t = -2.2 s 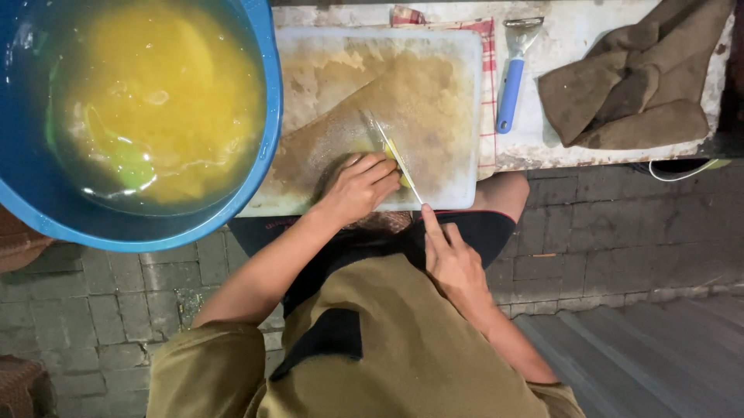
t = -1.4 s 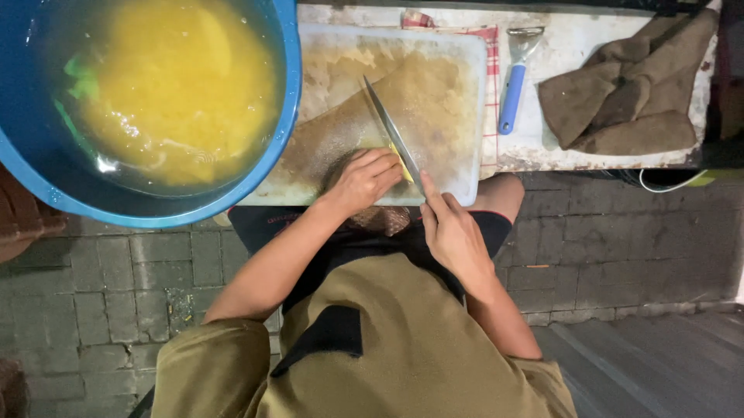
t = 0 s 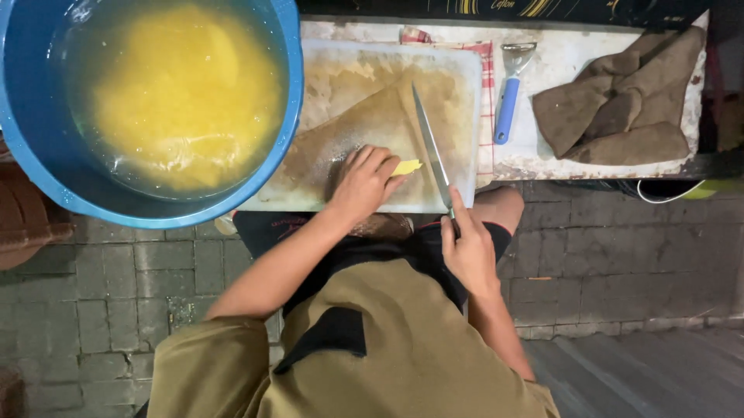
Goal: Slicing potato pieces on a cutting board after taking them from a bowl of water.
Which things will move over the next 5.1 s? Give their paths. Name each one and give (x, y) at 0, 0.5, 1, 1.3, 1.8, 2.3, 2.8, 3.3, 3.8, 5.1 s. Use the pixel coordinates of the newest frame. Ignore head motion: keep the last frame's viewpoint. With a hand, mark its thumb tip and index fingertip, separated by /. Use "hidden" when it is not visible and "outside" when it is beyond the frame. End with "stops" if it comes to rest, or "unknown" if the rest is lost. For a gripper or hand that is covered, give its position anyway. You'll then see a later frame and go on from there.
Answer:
steel kitchen knife: (437, 165) (416, 167) (408, 150) (393, 140) (392, 138) (387, 150) (375, 138) (373, 146) (361, 141) (385, 157)
yellow potato slice: (401, 168) (398, 168) (397, 168) (391, 165) (388, 162) (384, 167) (378, 168) (372, 169) (378, 171) (377, 172)
left hand: (407, 178)/(397, 162) (408, 179)/(398, 162) (397, 177)/(396, 172) (396, 171)/(398, 171) (393, 170)/(395, 169) (384, 175)/(385, 168) (380, 177)/(385, 171) (367, 178)/(370, 177) (359, 177)/(358, 176) (370, 187)/(365, 169)
right hand: (448, 220)/(451, 190) (428, 221)/(429, 192) (425, 198)/(420, 163) (410, 197)/(407, 162) (410, 193)/(407, 158) (404, 205)/(402, 168) (392, 197)/(389, 160) (390, 201)/(388, 161) (377, 203)/(378, 164) (407, 214)/(420, 186)

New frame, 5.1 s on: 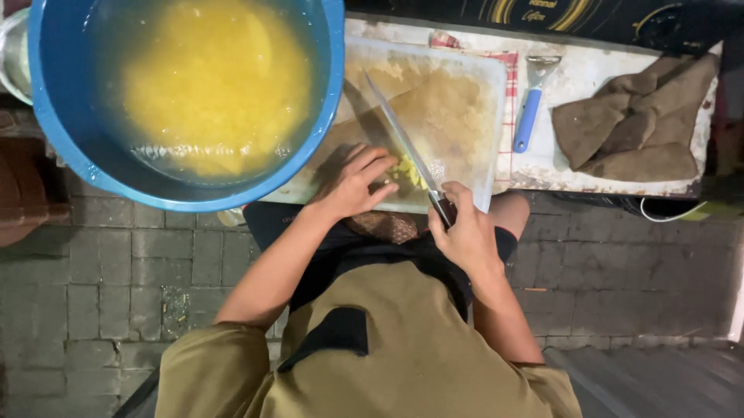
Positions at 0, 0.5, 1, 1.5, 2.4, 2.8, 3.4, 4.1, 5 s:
steel kitchen knife: (414, 156) (455, 186) (415, 169) (355, 168) (462, 165) (460, 163) (468, 168) (446, 169) (436, 154)
yellow potato slice: (258, 43) (258, 43) hidden hidden (248, 19) (229, 11) (427, 171) (426, 160) (425, 159)
left hand: (399, 184)/(396, 166) (411, 169)/(403, 147) (422, 155)/(421, 119) outside (246, 28)/(223, 25) (238, 4)/(228, 2) (404, 159)/(415, 164) (422, 174)/(424, 169) (422, 174)/(424, 167)
right hand: (431, 213)/(447, 186) (468, 226)/(470, 205) (423, 216)/(426, 199) (396, 247)/(396, 217) (466, 228)/(475, 205) (465, 221)/(474, 197) (471, 225)/(479, 198) (460, 226)/(462, 197) (451, 210)/(451, 179)

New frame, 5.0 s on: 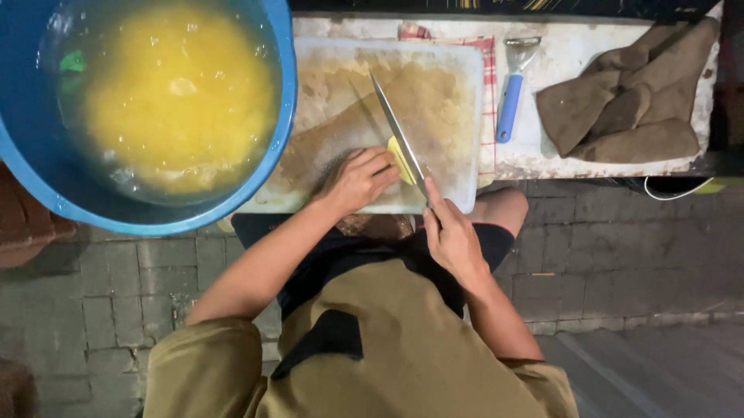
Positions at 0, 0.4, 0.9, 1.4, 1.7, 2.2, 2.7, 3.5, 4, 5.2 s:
steel kitchen knife: (409, 156) (405, 168) (417, 148) (429, 172) (426, 170) (416, 160) (400, 150) (390, 151) (380, 141) (364, 155)
left hand: (399, 176)/(401, 169) (399, 173)/(398, 168) (395, 174)/(397, 163) (403, 179)/(396, 162) (397, 180)/(396, 173) (398, 175)/(396, 177) (401, 174)/(397, 175) (396, 177)/(395, 173) (385, 177)/(382, 175) (361, 184)/(363, 176)
right hand: (429, 212)/(426, 180) (423, 226)/(420, 195) (433, 203)/(435, 167) (440, 225)/(443, 193) (436, 220)/(439, 187) (428, 213)/(429, 179) (415, 207)/(416, 172) (405, 209)/(406, 173) (395, 202)/(394, 164) (379, 215)/(378, 170)

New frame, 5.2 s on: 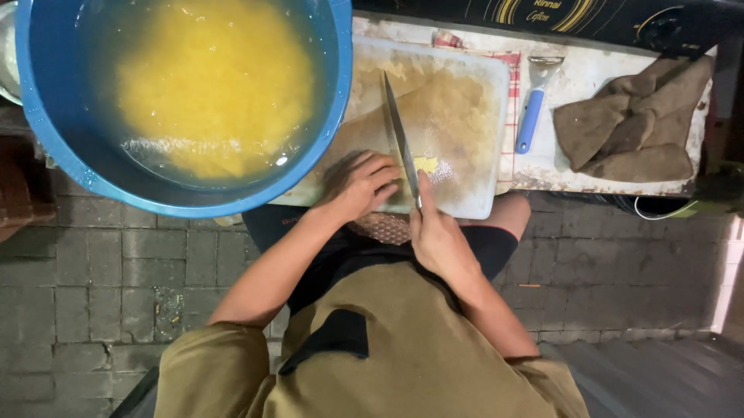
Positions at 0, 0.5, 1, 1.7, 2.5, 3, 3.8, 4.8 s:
steel kitchen knife: (406, 154) (396, 142) (393, 148) (403, 156) (476, 199) (435, 199) (347, 168) (464, 131)
yellow potato slice: (421, 166) (418, 167) (418, 167) (413, 168) (429, 168) (394, 143) (279, 59) hidden
left hand: (396, 183)/(399, 175) (390, 175)/(388, 176) (387, 174)/(390, 176) (388, 172)/(391, 172) (415, 152)/(408, 118) (454, 155)/(446, 124) (239, 4)/outside (283, 63)/(261, 29)
right hand: (415, 215)/(418, 171) (408, 205)/(411, 166) (403, 211)/(407, 170) (420, 210)/(427, 172) (488, 249)/(487, 225) (438, 231)/(442, 207) (394, 265)/(390, 229) (466, 187)/(476, 162)

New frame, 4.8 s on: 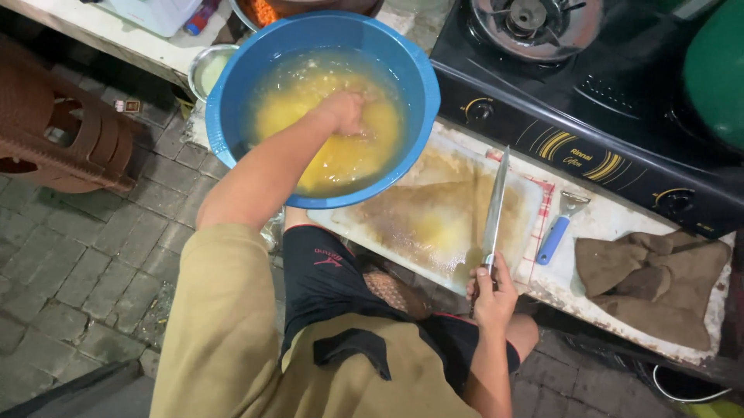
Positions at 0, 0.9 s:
left hand: (374, 129)/(367, 106) (317, 124)/(313, 81)

